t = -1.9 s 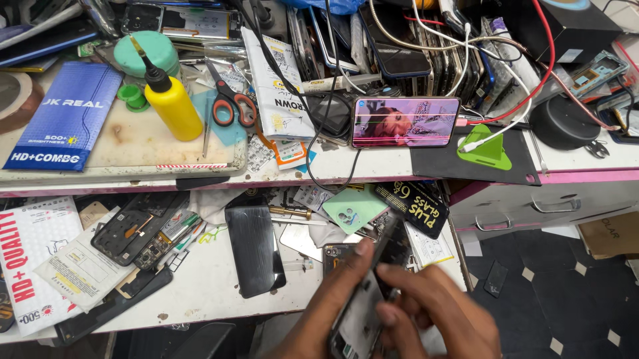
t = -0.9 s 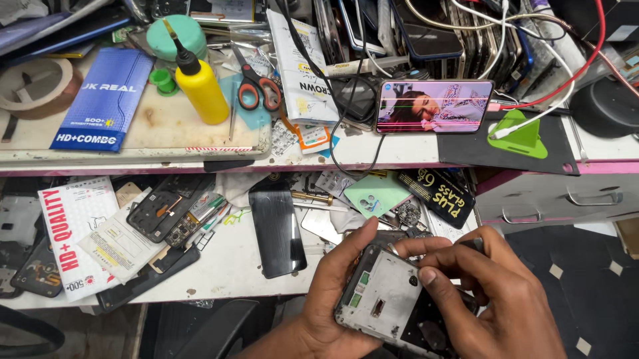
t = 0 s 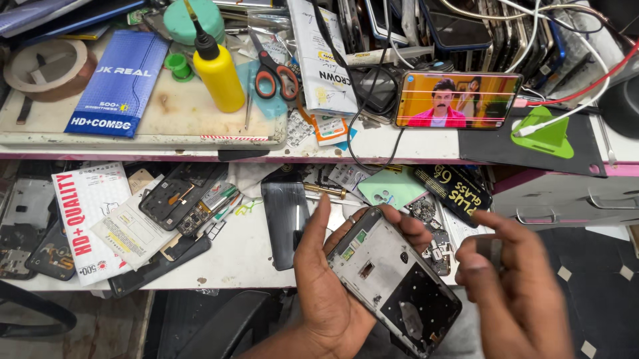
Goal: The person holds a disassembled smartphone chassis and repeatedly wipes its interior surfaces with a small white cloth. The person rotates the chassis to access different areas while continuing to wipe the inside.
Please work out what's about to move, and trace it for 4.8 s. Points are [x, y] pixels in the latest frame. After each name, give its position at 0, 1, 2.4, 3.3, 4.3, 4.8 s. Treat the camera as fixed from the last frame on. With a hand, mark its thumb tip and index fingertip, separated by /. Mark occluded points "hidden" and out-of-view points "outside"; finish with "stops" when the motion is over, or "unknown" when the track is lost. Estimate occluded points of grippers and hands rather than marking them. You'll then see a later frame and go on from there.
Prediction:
disassembled smartphone chassis: [394, 281] [401, 296] [392, 293] [390, 288] [393, 294] [400, 296]
small flat gray scraper blade: [488, 251] [413, 248] [393, 249] [396, 245] [414, 246] [422, 247]
left hand: [320, 200]/[393, 220] [362, 229]/[407, 223] [340, 211]/[404, 227] [343, 210]/[407, 229] [336, 206]/[410, 227] [347, 206]/[421, 231]
right hand: [473, 255]/[482, 217] [423, 246]/[434, 236] [403, 247]/[411, 238] [396, 245]/[404, 232] [410, 253]/[418, 241] [429, 250]/[443, 250]

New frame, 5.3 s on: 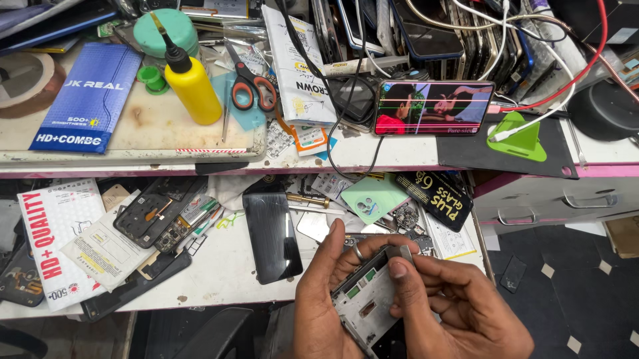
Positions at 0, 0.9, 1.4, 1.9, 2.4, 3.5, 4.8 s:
small flat gray scraper blade: [400, 258] [388, 264] [387, 260] hidden hidden hidden hidden
left hand: [329, 227]/[396, 244] [322, 220]/[390, 252] [318, 225]/[390, 251] [312, 221]/[391, 251] [312, 225]/[390, 247] [317, 228]/[393, 249] [326, 217]/[402, 245]
right hand: [404, 261]/[417, 262] [380, 272]/[397, 270] [385, 274]/[404, 270] [367, 279]/[385, 273] [393, 262]/[409, 264] [395, 256]/[411, 262] [487, 272]/[474, 273]

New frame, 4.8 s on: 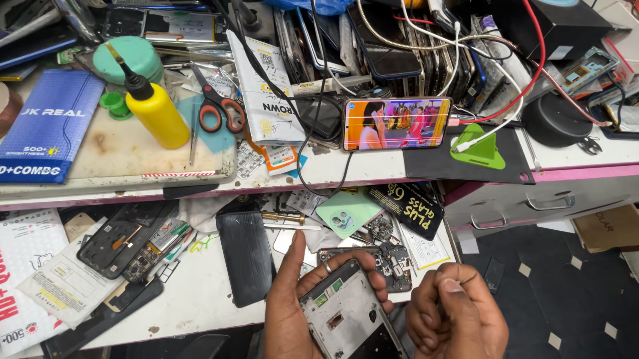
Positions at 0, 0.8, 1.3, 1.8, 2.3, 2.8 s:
disassembled smartphone chassis: [353, 323] [347, 319] [346, 318] [342, 316] [341, 321] [350, 323]
small flat gray scraper blade: hidden [412, 280] [413, 273] [385, 280] [373, 285] [373, 283]
left hand: [293, 237]/[366, 260] [289, 234]/[359, 256] [288, 233]/[354, 253] [294, 236]/[354, 252] [298, 236]/[358, 255] [305, 237]/[367, 260]
right hand: [449, 280]/[438, 281] [426, 268]/[413, 244] [411, 274]/[418, 268] [384, 283]/[399, 264] [374, 291]/[384, 280] [379, 283]/[390, 276]

